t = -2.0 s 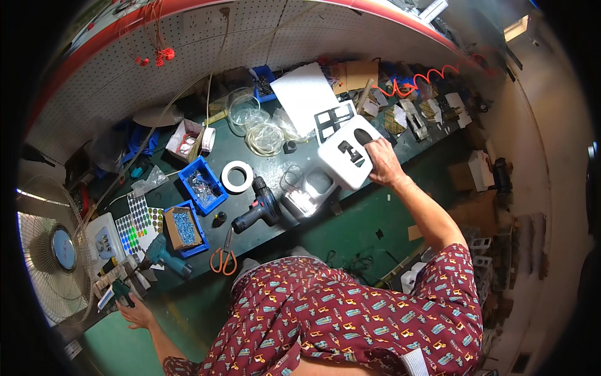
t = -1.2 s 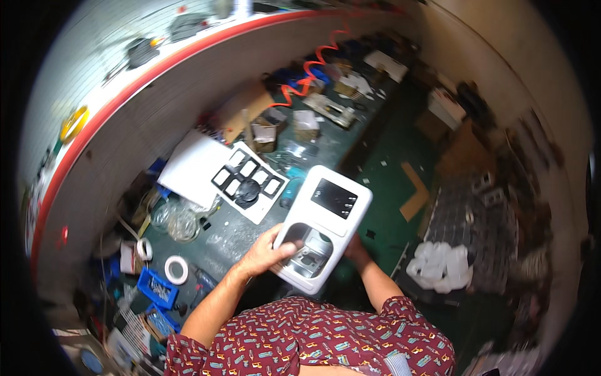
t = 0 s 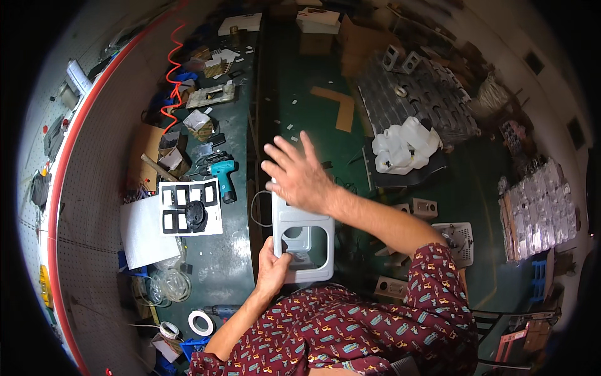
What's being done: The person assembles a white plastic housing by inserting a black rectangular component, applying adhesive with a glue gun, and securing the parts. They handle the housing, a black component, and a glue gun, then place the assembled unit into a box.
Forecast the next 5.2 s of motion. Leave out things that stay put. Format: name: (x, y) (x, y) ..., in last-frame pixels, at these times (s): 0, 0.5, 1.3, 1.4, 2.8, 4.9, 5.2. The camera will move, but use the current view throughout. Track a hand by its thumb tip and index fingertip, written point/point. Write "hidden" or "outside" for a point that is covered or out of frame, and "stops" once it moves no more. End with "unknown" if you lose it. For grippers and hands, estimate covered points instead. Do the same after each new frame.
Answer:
white plastic housing with fitted black panel: (303, 235) (302, 227) (324, 178) (322, 177) (324, 83) (417, 76) (415, 79)
left hand: (290, 256)/(288, 241) (289, 255)/(287, 238) (292, 190)/(290, 182) (293, 188)/(292, 181) (310, 82)/(308, 84) (324, 79)/(320, 82) (323, 79)/(318, 81)
right hand: (272, 185)/(268, 164) (304, 162)/(304, 144) (334, 184)/(336, 178) (333, 183)/(335, 177) (350, 73)/(348, 78) (412, 75)/(416, 73) (407, 79)/(412, 78)

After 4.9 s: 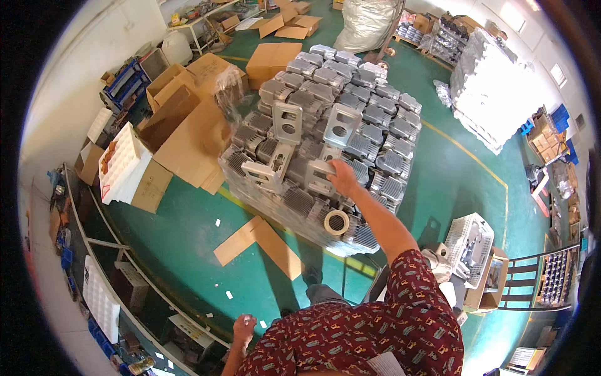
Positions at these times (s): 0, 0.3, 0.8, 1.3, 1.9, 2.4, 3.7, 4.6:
left hand: (253, 318)/(250, 317) (255, 325)/(252, 324) (238, 306)/(239, 305) (238, 309)/(237, 310) (334, 298)/(332, 298) (412, 367)/(412, 362) (447, 347)/(442, 346) (457, 375)/outside
right hand: (327, 174)/(328, 161) (323, 183)/(324, 170) (346, 185)/(349, 179) outside outside outside outside (485, 292)/(485, 285)

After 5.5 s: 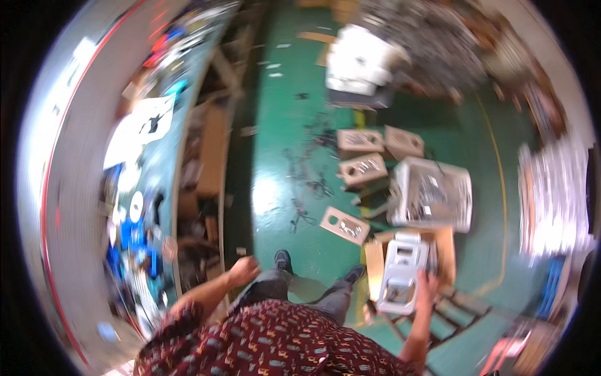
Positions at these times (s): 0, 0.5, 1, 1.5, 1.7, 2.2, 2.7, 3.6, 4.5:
white plastic housing with open window: (403, 274) (260, 197) (135, 157) (119, 155) stops
black rectangular panel with cable: hidden hidden hidden hidden hidden (175, 91) (180, 91) (133, 102) (135, 106)
left hand: (260, 271)/(257, 269) (243, 210)/(251, 198) (143, 169)/(142, 166) (122, 165)/(123, 167) (120, 165)/(122, 167) (118, 179)/(122, 185) (92, 185)/(88, 195) (139, 97)/(135, 109) (136, 106)/(138, 116)
right hand: (420, 270)/(418, 273) (277, 177)/(277, 178) (137, 138)/(140, 134) (122, 144)/(125, 143) (122, 145)/(125, 147) (169, 106)/(169, 106) (179, 83)/(181, 83) (143, 90)/(142, 95) (137, 103)/(138, 105)

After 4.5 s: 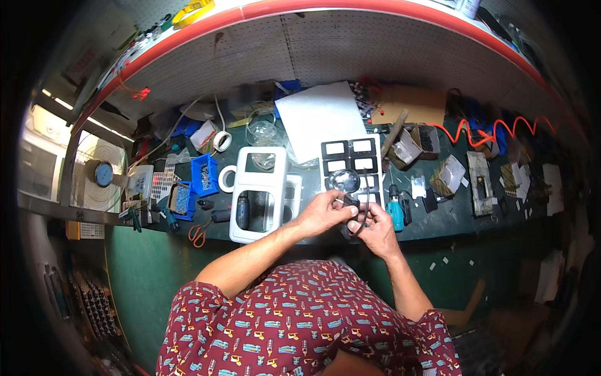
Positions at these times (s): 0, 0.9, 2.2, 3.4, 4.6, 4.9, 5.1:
black rectangular panel with cable: (351, 209) (352, 204) (254, 196) (260, 181) (250, 181) stops
flat black rectangular piece: (355, 228) (396, 194) (382, 186) (382, 186) (382, 186) hidden hidden
white tape roll: (228, 179) (228, 179) (228, 179) (234, 178) (201, 178) (201, 177) (204, 173)
left hand: (351, 211)/(344, 199) (348, 199)/(353, 191) (255, 213)/(248, 173) (242, 200)/(238, 183) (206, 198)/(202, 185) (205, 199)/(202, 181) (201, 184)/(203, 176)
right hand: (350, 225)/(356, 211) (400, 196)/(401, 193) (262, 209)/(274, 191) (273, 200)/(267, 174) (199, 175)/(197, 150) (207, 169)/(210, 160) (204, 162)/(210, 156)

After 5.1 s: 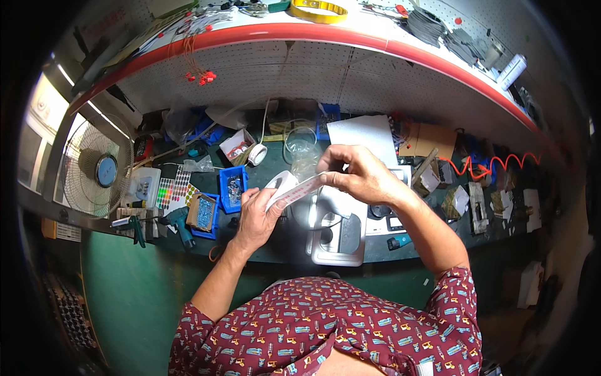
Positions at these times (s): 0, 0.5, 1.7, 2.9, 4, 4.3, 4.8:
black rectangular panel with cable: (335, 201) (335, 201) (335, 201) (335, 197) (340, 161) (338, 152) (282, 155)
strip of white tape: (300, 190) (313, 181) (331, 203) (334, 199) (360, 143) (365, 133) hidden
left hand: (286, 203)/(279, 193) (278, 195)/(277, 193) (320, 216)/(312, 212) (321, 216)/(307, 196) (326, 170)/(328, 158) (322, 159)/(327, 151) (269, 159)/(272, 154)
right hand: (321, 179)/(324, 174) (342, 168)/(343, 166) (340, 182)/(343, 176) (351, 177)/(348, 173) (353, 145)/(347, 110) (367, 132)/(371, 97) (367, 183)/(365, 179)

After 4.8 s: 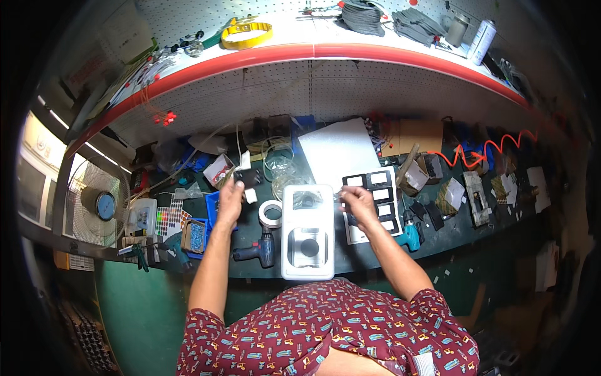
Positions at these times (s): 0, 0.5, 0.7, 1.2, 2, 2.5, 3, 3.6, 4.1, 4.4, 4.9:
white plastic housing with open window: (308, 232) (308, 229) (308, 227) (307, 225) (308, 226) (307, 228) (307, 235) (316, 221) stops
black rectangular panel with cable: (248, 178) (305, 205) (306, 205) (306, 205) (307, 205) (306, 206) (307, 208) (372, 192) (371, 218) (374, 225) (372, 228)
left hand: (239, 182)/(243, 177) (292, 206)/(300, 207) (277, 199)/(299, 203) (288, 201)/(297, 199) (295, 206)/(302, 201) (279, 189)/(303, 199) (287, 195)/(312, 206) (304, 171)/(304, 159) (352, 205)/(364, 205) (354, 213)/(366, 213) (360, 219)/(369, 218)
right hand: (340, 192)/(338, 188) (319, 205)/(314, 204) (322, 204)/(314, 203) (332, 196)/(316, 199) (324, 205)/(320, 196) (331, 193)/(320, 193) (324, 201)/(320, 202) (394, 183)/(390, 183) (393, 208)/(388, 204) (394, 217)/(392, 212) (389, 224)/(389, 218)

